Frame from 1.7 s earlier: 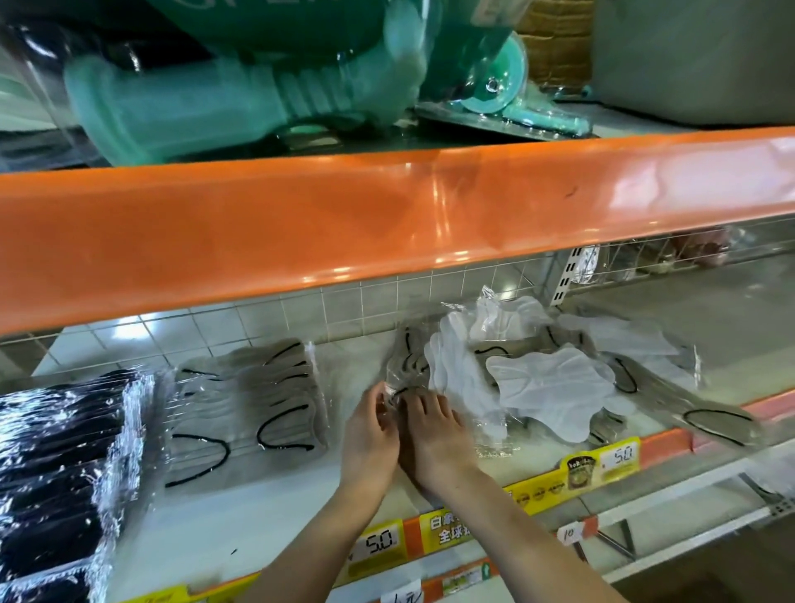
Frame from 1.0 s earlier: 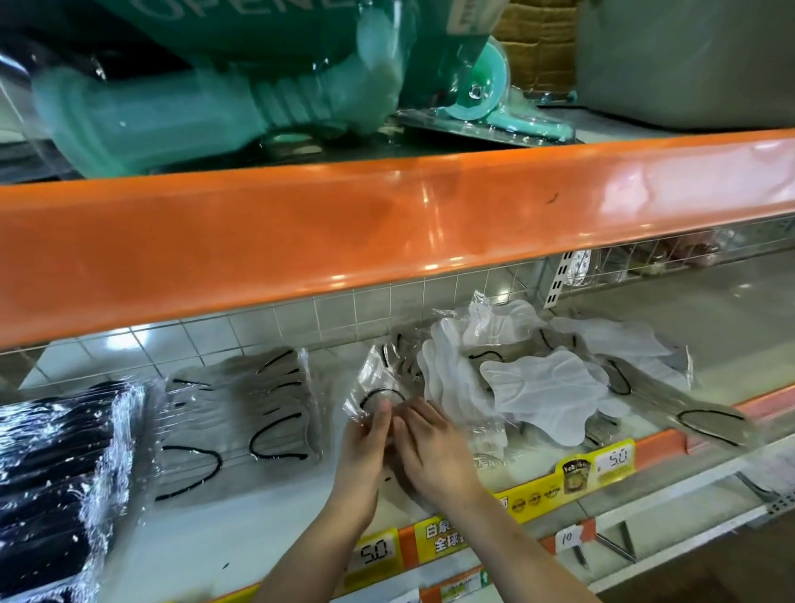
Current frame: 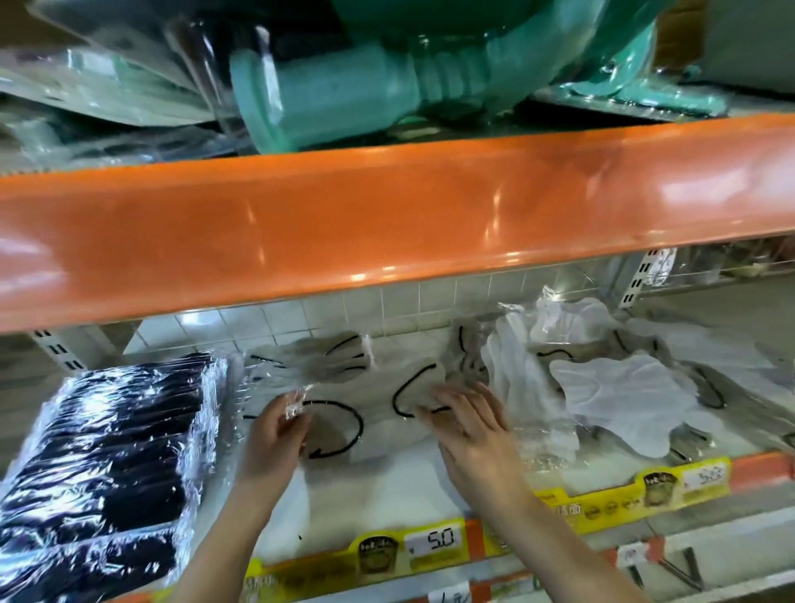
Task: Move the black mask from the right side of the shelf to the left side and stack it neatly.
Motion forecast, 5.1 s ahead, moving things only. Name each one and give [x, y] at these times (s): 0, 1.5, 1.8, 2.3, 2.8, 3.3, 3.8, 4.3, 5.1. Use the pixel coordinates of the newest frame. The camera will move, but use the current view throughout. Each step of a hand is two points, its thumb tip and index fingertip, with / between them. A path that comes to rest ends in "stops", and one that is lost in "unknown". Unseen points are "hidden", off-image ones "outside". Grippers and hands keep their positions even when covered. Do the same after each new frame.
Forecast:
gray mask in clear wrapper: [370, 412] [306, 439] [303, 440] [301, 449] [301, 449] [301, 449] [301, 449] [301, 449] hidden
gray mask in clear wrapper: hidden [456, 389] [456, 389] [456, 389] [462, 392] [470, 397] [422, 393] [389, 392] [341, 433]
left hand: [307, 415]/[309, 391] [308, 461]/[319, 446] [330, 462]/[315, 431] [436, 403]/[435, 376] [447, 406]/[440, 373] [454, 399]/[458, 377] [413, 384]/[417, 384] [363, 395]/[366, 397] [301, 414]/[296, 436]
right hand: [448, 423]/[420, 402] [341, 468]/[345, 448] [333, 459]/[345, 445] [456, 412]/[448, 386] [455, 432]/[460, 403] [484, 402]/[473, 389] [490, 414]/[465, 407] [448, 394]/[442, 377] [356, 398]/[354, 398]

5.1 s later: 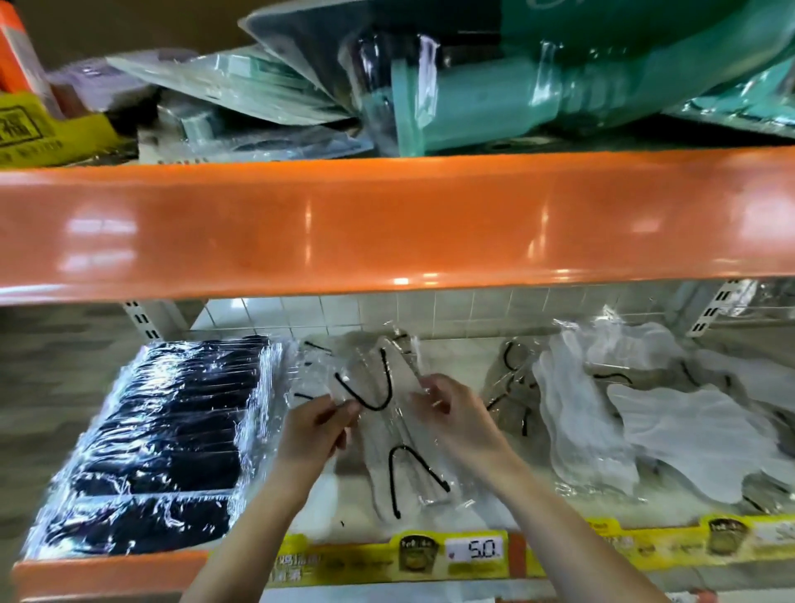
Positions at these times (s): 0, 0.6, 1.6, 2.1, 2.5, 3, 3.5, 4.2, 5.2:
gray mask in clear wrapper: [391, 429] [412, 394] [358, 446] [352, 441] [349, 438] [351, 438] [351, 438] [351, 438] hidden
gray mask in clear wrapper: hidden hidden [510, 399] [510, 399] [510, 399] [510, 399] [507, 403] [494, 384] [398, 430]
left hand: [353, 404]/[348, 425] [351, 412]/[347, 403] [380, 466]/[352, 453] [337, 479]/[340, 457] [391, 458]/[372, 438] [493, 414]/[480, 383] [493, 417]/[490, 392] [490, 401]/[499, 394] [338, 391]/[333, 370]
right hand: [408, 397]/[406, 396] [423, 409]/[437, 401] [404, 505]/[389, 459] [377, 464]/[379, 450] [403, 457]/[398, 437] [511, 433]/[507, 418] [500, 456]/[503, 425] [521, 424]/[511, 409] [471, 427]/[448, 408]

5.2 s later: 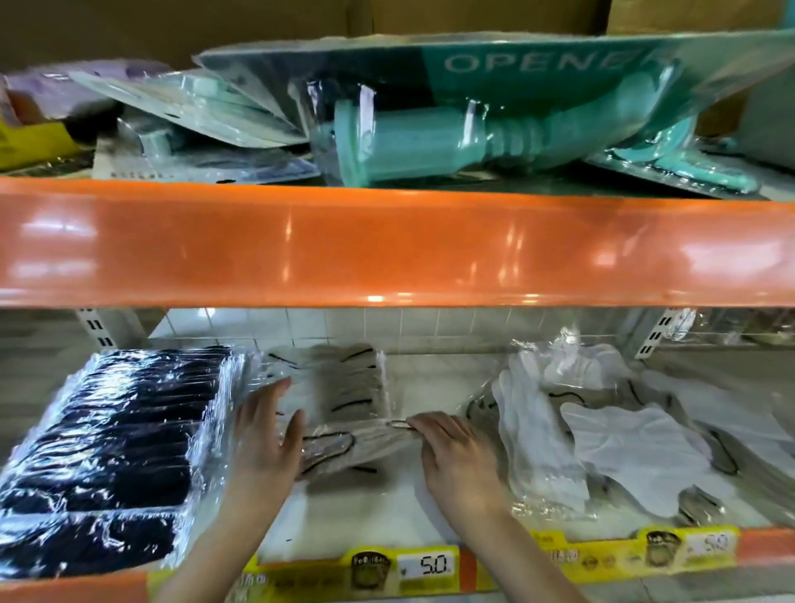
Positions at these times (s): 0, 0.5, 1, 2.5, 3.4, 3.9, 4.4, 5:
gray mask in clear wrapper: [356, 445] [318, 474] [301, 462] [297, 466] [297, 466] [297, 466] hidden hidden
gray mask in clear wrapper: hidden [480, 409] [480, 409] [487, 411] [485, 403] [458, 404] [394, 409] [314, 431]
left hand: [297, 406]/[294, 384] [327, 508]/[333, 490] [302, 487]/[302, 489] [471, 411]/[470, 393] [447, 391]/[458, 397] [406, 388]/[410, 399] [342, 376]/[346, 379] [252, 412]/[276, 383]
right hand: [427, 442]/[407, 424] [360, 497]/[344, 476] [337, 487]/[342, 466] [481, 455]/[481, 426] [482, 449]/[495, 425] [494, 425]/[486, 396] [454, 417]/[434, 409] [363, 451]/[332, 434]

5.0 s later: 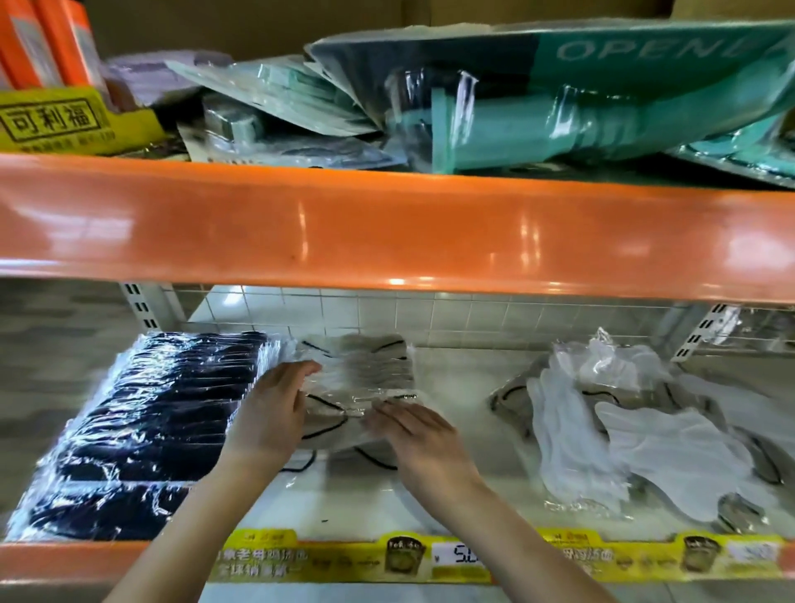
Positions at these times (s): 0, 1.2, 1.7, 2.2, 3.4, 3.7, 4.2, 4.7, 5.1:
gray mask in clear wrapper: [350, 416] [347, 456] [340, 451] [340, 451] [340, 451] hidden hidden hidden hidden
gray mask in clear wrapper: [515, 400] [515, 400] [515, 400] [526, 403] [514, 379] [488, 366] [464, 388] [367, 441] [344, 466]
left hand: [292, 395]/[314, 369] [371, 464]/[366, 451] [507, 428]/[505, 407] [506, 418]/[505, 402] [477, 391]/[489, 378] [452, 407]/[461, 392] [420, 397]/[416, 373] [345, 458]/[355, 454] [328, 497]/[333, 477]
right hand: [400, 439]/[368, 421] [392, 463]/[378, 444] [510, 465]/[502, 421] [529, 428]/[525, 403] [525, 410]/[529, 401] [514, 386]/[500, 402] [485, 398]/[482, 390] [441, 453]/[459, 398] [373, 498]/[378, 479]

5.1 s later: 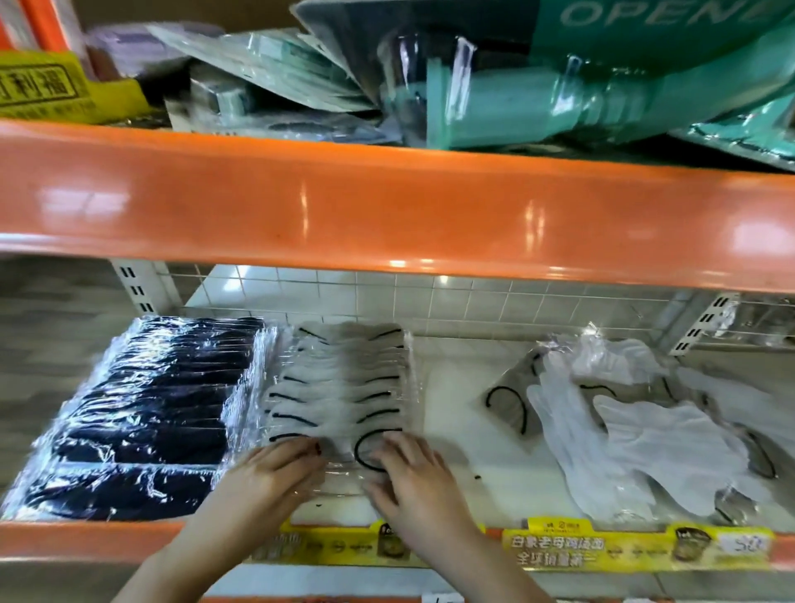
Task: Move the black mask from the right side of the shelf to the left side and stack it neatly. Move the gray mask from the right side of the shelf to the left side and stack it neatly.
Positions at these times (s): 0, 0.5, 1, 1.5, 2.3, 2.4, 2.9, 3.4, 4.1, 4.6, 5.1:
gray mask in clear wrapper: [515, 398] [515, 398] [515, 398] [515, 398] [518, 389] [520, 389] [497, 367] [445, 381] [408, 425] [393, 401] [335, 440]
left hand: [322, 482]/[327, 463] [304, 493]/[317, 453] [383, 476]/[359, 435] [491, 423]/[488, 401] [494, 399]/[491, 377] [495, 398]/[488, 379] [474, 340]/[513, 369] [446, 364]/[464, 361] [399, 386]/[403, 392] [377, 438]/[380, 394] [315, 475]/[333, 461]
right hand: [366, 484]/[372, 466] [354, 495]/[367, 456] [397, 444]/[396, 447] [506, 412]/[502, 411] [511, 418]/[505, 398] [515, 416]/[505, 396] [508, 409]/[501, 406] [486, 413]/[488, 400] [427, 400]/[434, 413] [403, 411]/[400, 412] [399, 443]/[382, 432]

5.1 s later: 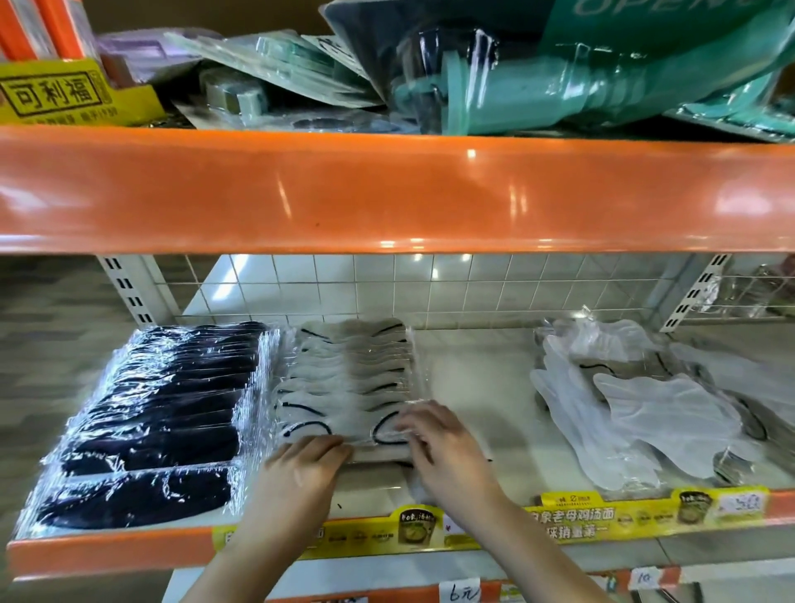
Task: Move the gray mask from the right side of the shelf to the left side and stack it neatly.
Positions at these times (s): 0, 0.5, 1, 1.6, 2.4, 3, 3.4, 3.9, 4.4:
gray mask in clear wrapper: [352, 434] [344, 457] [347, 452] [347, 453] [329, 455] [329, 455] [329, 455] [356, 446] [357, 429]
left hand: [333, 470]/[348, 456] [319, 497]/[334, 489] [332, 476]/[330, 458] [352, 474]/[332, 472] [174, 499]/[134, 458] [165, 488]/[136, 446] [285, 451]/[290, 425] [357, 463]/[354, 437] [362, 444]/[358, 394]
right hand: [413, 433]/[396, 424] [371, 492]/[375, 491] [362, 496]/[366, 464] [362, 493]/[362, 466] [239, 474]/[229, 440] [238, 486]/[228, 480] [311, 458]/[302, 433] [373, 447]/[375, 404] [374, 438]/[381, 390]

